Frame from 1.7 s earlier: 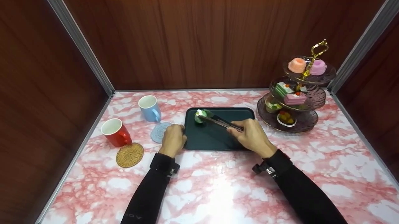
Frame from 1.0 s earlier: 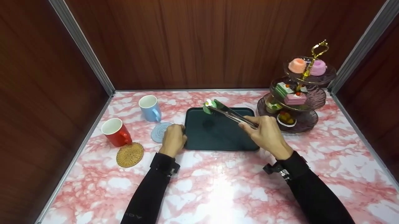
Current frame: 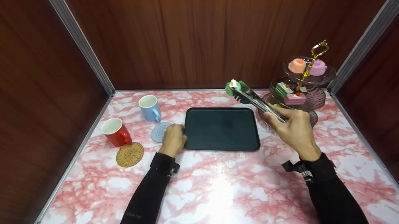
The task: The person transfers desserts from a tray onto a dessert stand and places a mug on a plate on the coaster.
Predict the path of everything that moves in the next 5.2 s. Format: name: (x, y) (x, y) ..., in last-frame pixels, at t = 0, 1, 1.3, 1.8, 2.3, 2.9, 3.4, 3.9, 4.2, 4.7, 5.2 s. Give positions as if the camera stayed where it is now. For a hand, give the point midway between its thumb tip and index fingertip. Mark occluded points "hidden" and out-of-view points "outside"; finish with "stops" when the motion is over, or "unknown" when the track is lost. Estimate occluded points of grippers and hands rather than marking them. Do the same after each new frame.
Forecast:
green cake with white flower: (234, 88) (274, 67) (287, 63) (302, 63) (309, 64) (305, 75) stops
metal tongs with black tips: (259, 103) (299, 90) (311, 87) (325, 86) (332, 87) (333, 88) (327, 86) (315, 86) (304, 86) (287, 90) (269, 99)
right hand: (271, 108) (313, 99) (322, 97) (335, 96) (342, 96) (341, 97) (337, 96) (324, 96) (315, 97) (298, 101) (280, 107)

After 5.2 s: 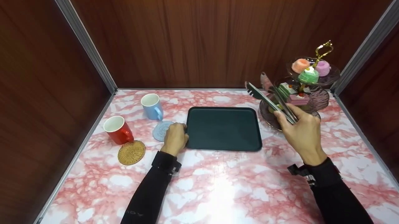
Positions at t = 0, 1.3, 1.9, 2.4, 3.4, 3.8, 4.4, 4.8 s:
metal tongs with black tips: (272, 99) (249, 121) (248, 123) (251, 125) stops
light blue woven coaster: (161, 131) (161, 131) (161, 131) (161, 131) (167, 130) (167, 132) (168, 144) (172, 150)
left hand: (189, 128) (189, 129) (189, 129) (188, 128) (169, 131) (168, 134) (169, 142) (172, 149)
right hand: (283, 107) (261, 125) (262, 133) (260, 131) (256, 124) (249, 127) (237, 133) (227, 139)

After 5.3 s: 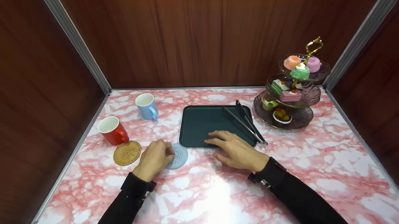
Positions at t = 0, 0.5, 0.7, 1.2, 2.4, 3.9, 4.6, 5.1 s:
light blue woven coaster: (176, 156) (190, 160) (196, 161) (204, 161) (229, 161) (248, 161) (263, 159) (277, 156)
left hand: (176, 154) (188, 159) (195, 160) (205, 160) (228, 162) (216, 151) (200, 145) (187, 143)
right hand: (213, 147) (207, 157) (208, 159) (213, 160) (234, 161) (256, 160) (271, 159) (285, 155)

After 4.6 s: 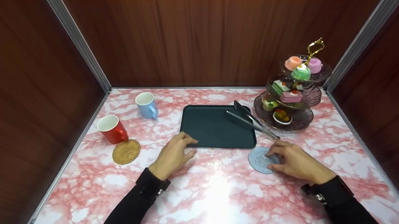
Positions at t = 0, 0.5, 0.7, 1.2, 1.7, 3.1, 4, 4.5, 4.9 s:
light blue woven coaster: (262, 160) (280, 158) (286, 155) (294, 151) (306, 145) (321, 143) stops
left hand: (199, 145) (186, 143) (180, 141) (163, 134) (151, 128) (121, 116) (118, 122) (114, 125) (119, 123)
right hand: (270, 160) (285, 156) (290, 155) (303, 151) (312, 146) (303, 131) (289, 126) (281, 124) (274, 123)

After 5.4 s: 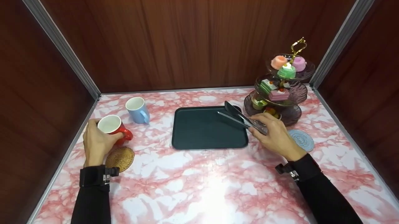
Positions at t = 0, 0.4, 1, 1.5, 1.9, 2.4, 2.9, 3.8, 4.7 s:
red mug: (114, 129) (124, 126) (142, 125) (162, 124) (174, 126) (185, 127) (193, 128) (198, 129) (203, 129)
left hand: (116, 125) (127, 122) (147, 122) (166, 121) (178, 122) (189, 123) (197, 125) (203, 126) (207, 126)
right hand: (253, 122) (242, 124) (232, 127) (225, 130) (218, 132) (209, 136) (207, 138) (210, 138) (216, 138)

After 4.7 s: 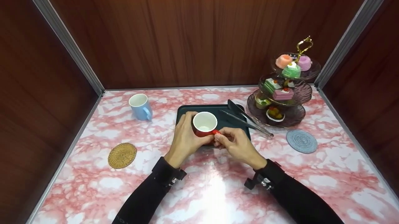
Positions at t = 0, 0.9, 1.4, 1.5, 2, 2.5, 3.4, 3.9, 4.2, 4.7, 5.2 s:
red mug: (205, 126) (222, 127) (233, 127) (235, 127) (244, 125) (255, 123) (274, 122) (283, 121) (288, 122) (298, 124) (305, 128)
left hand: (209, 124) (221, 125) (215, 126) (213, 126) (203, 127) (191, 127) (174, 127) (166, 128) (162, 129) (154, 131) (144, 133)
right hand: (219, 136) (236, 135) (248, 134) (250, 134) (259, 132) (270, 131) (288, 130) (298, 129) (305, 130) (313, 132) (321, 134)

